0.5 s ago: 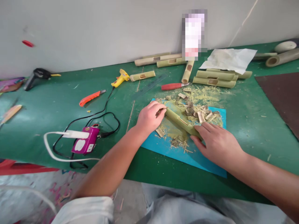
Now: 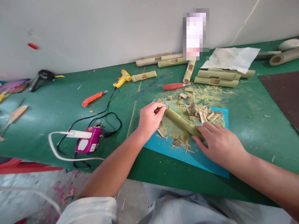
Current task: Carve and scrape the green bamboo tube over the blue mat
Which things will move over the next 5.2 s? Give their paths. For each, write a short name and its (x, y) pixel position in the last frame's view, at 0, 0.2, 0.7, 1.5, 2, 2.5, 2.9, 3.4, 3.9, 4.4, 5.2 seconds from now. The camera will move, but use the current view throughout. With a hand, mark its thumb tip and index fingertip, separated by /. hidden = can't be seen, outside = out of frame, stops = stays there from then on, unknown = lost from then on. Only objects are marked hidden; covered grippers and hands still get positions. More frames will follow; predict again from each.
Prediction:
left hand: (163, 107)/(165, 109) (163, 107)/(165, 108) (166, 112)/(169, 111) (171, 115)/(172, 114) (172, 117)/(175, 115) (174, 118)/(176, 116) (174, 119)/(176, 116) (175, 119)/(177, 116) (175, 118)/(177, 116) stops

